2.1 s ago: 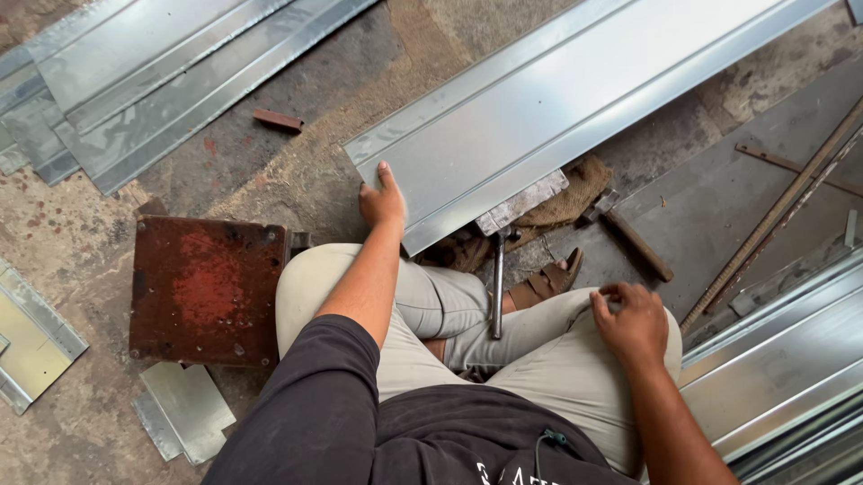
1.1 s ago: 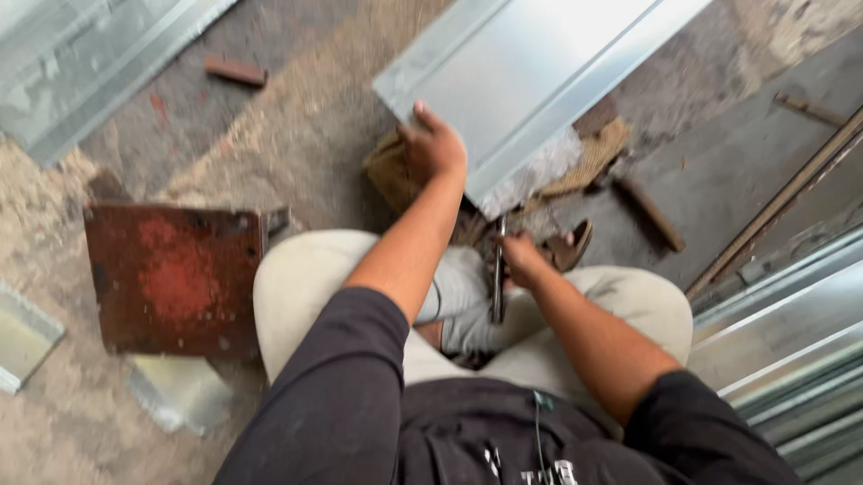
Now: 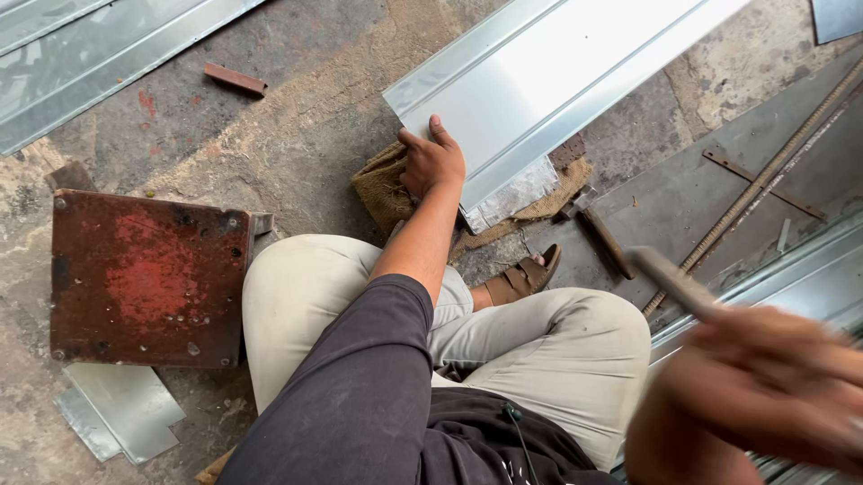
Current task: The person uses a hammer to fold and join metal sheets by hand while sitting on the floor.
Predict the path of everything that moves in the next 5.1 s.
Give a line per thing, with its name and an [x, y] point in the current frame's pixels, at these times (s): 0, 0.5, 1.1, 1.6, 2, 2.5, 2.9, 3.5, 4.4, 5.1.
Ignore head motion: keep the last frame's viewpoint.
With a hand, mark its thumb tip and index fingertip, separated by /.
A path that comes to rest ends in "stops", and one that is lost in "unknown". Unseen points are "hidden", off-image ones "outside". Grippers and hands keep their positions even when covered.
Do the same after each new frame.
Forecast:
long ribbed galvanized metal sheet: [560, 70] [556, 67] [557, 66] [564, 66] [567, 67] [565, 66] [569, 71] [585, 68] [575, 72] [584, 71]
steel-handled hammer: [796, 353] [747, 246] [643, 241] [538, 229] [727, 381] [810, 336] [541, 221] [551, 222] [839, 336] [825, 294]
left hand: [435, 119]/[404, 133] [433, 117]/[404, 131] [429, 115]/[407, 132] [430, 114]/[408, 132] [431, 114]/[407, 132] [427, 112]/[403, 130] [425, 113]/[393, 127] [431, 114]/[393, 124] [426, 111]/[388, 122] [426, 118]/[393, 128]
right hand: [642, 311]/[671, 289] [629, 266]/[649, 259] [590, 258]/[593, 264] [538, 263]/[545, 248] [612, 292]/[591, 268] [775, 349]/[718, 302] [551, 240]/[542, 258] [553, 237]/[552, 247] [790, 345]/[753, 311] [725, 301]/[669, 272]

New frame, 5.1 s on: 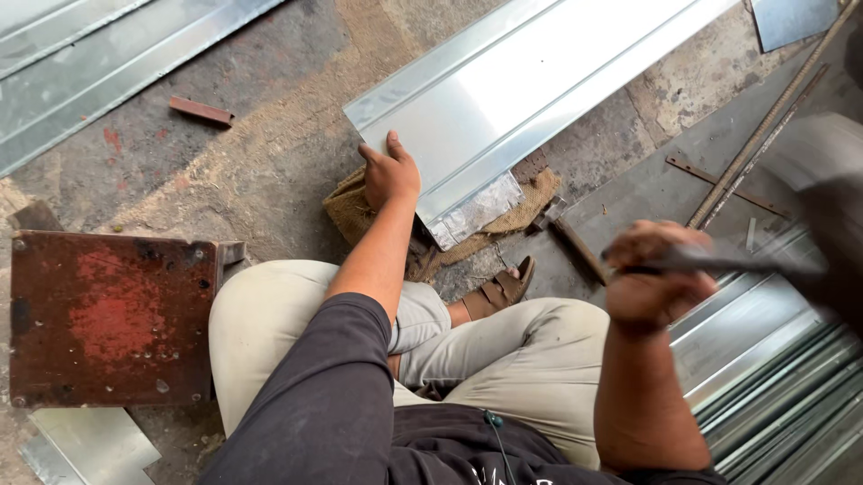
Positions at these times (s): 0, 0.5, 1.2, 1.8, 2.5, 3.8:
long ribbed galvanized metal sheet: [537, 84] [528, 81] [526, 73] [529, 67] [524, 72] [533, 76]
steel-handled hammer: [762, 267] [564, 195] [500, 247] [508, 236] [552, 223] [577, 210]
right hand: [678, 282]/[627, 261] [578, 226]/[558, 248] [512, 273]/[509, 290] [512, 271]/[510, 288] [548, 257]/[542, 276] [578, 251]/[557, 264]

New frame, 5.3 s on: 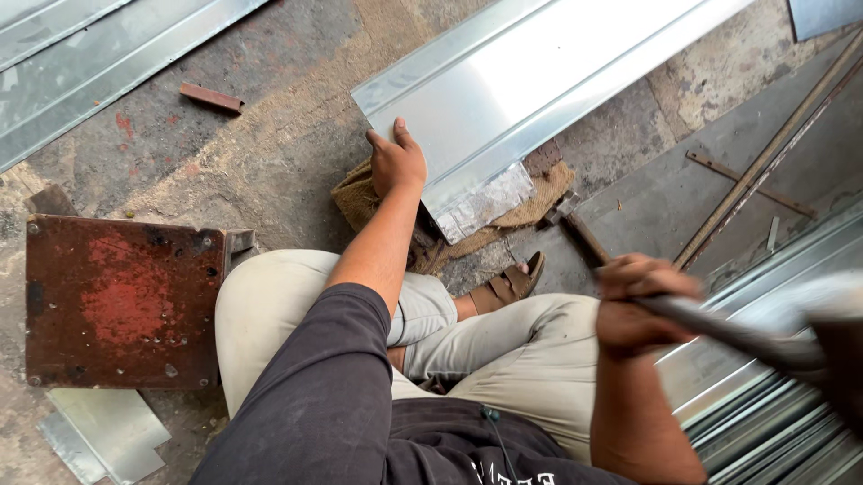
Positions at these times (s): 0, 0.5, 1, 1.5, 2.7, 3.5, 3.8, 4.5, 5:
long ribbed galvanized metal sheet: [546, 74] [546, 75] [537, 74] [544, 76] [548, 74] [587, 56] [535, 85] [498, 110] [475, 104]
steel-handled hammer: [742, 337] [671, 213] [538, 210] [525, 221] [548, 220] [533, 253] [533, 254] [527, 274] [551, 302]
left hand: [399, 120]/[364, 130] [398, 120]/[362, 130] [392, 121]/[363, 132] [396, 117]/[358, 128] [394, 119]/[363, 130] [394, 115]/[368, 118] [337, 153]/[332, 152] [333, 177]/[309, 186] [332, 141]/[308, 152]
right hand: [682, 334]/[641, 289] [641, 268]/[607, 281] [541, 237]/[545, 252] [527, 243]/[531, 251] [546, 240]/[546, 253] [527, 259]/[521, 276] [530, 252]/[525, 270] [516, 278]/[511, 296] [535, 315]/[530, 330]

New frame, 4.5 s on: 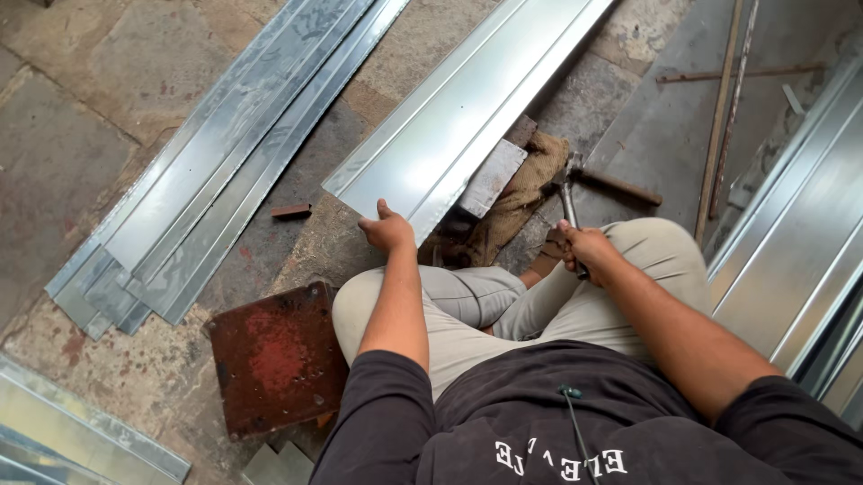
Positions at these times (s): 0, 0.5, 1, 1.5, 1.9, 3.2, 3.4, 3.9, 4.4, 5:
long ribbed galvanized metal sheet: [479, 97] [466, 108] [509, 98] [511, 81] [506, 75] [513, 78] stops
steel-handled hammer: [570, 216] [594, 220] [733, 176] [505, 207] [667, 193] [686, 139] [564, 175] [691, 107] [513, 127] [511, 165]
left hand: [379, 200]/[368, 218] [374, 181]/[361, 200] [383, 181]/[367, 195] [376, 181]/[361, 198] [373, 179]/[364, 199] [370, 182]/[358, 202] stops
right hand: [562, 223]/[565, 241] [583, 236]/[588, 254] [611, 197]/[618, 200] [514, 230]/[527, 230] [574, 206]/[567, 186] [631, 173]/[606, 154] [524, 199]/[529, 198] [646, 151]/[620, 159] [520, 146]/[529, 159] [517, 179]/[528, 187]

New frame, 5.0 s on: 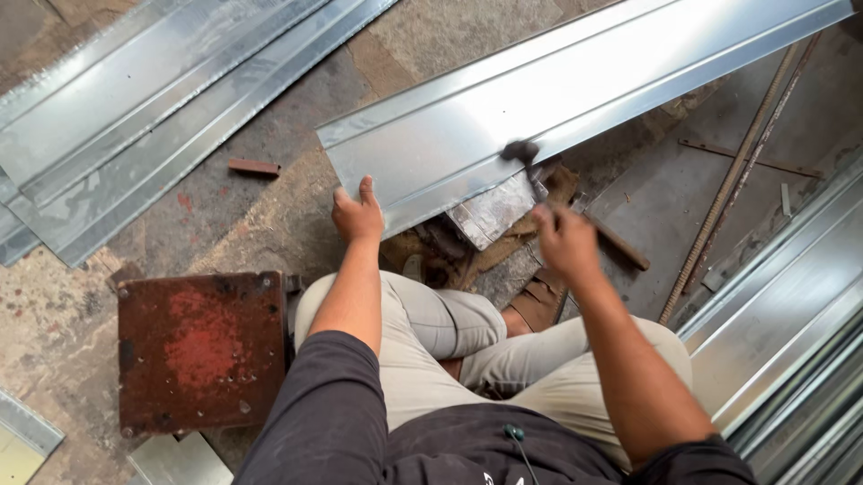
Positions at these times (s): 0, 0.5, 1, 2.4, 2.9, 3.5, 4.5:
long ribbed galvanized metal sheet: [560, 97] [564, 107] [551, 107] [550, 112] [545, 120] [554, 123] [542, 126]
steel-handled hammer: [538, 191] [695, 221] [793, 194] [826, 175] [563, 157] [537, 206] [543, 245]
left hand: [368, 174]/[352, 188] [362, 176]/[339, 193] [338, 172]/[317, 195] [329, 175]/[310, 198] [324, 178]/[304, 196] [323, 183]/[300, 200] [311, 182]/[300, 193]
right hand: [541, 209]/[550, 218] [600, 198]/[600, 193] [753, 219]/[716, 197] [761, 198]/[731, 178] [559, 187]/[568, 197] [537, 218]/[546, 222] [531, 261]/[541, 262]

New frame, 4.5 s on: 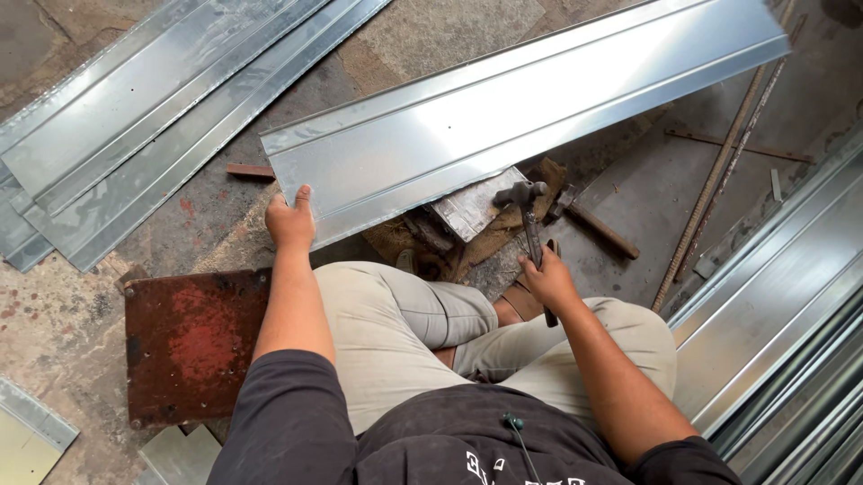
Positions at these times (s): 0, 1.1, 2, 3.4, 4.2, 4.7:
long ribbed galvanized metal sheet: [519, 121] [537, 164] stops
steel-handled hammer: [533, 242] [555, 308] [566, 356] [588, 409] [585, 381] [572, 368]
left hand: [307, 187]/[297, 199] [294, 262]/[266, 254] [371, 310]/[357, 301] [274, 393]/[293, 363] [234, 440]/[260, 405] [419, 282]/[399, 236]
right hand: [521, 258]/[531, 259] [539, 305]/[540, 307] [551, 365]/[552, 359] [572, 426]/[575, 407] [575, 398]/[574, 382] [561, 378]/[562, 366]

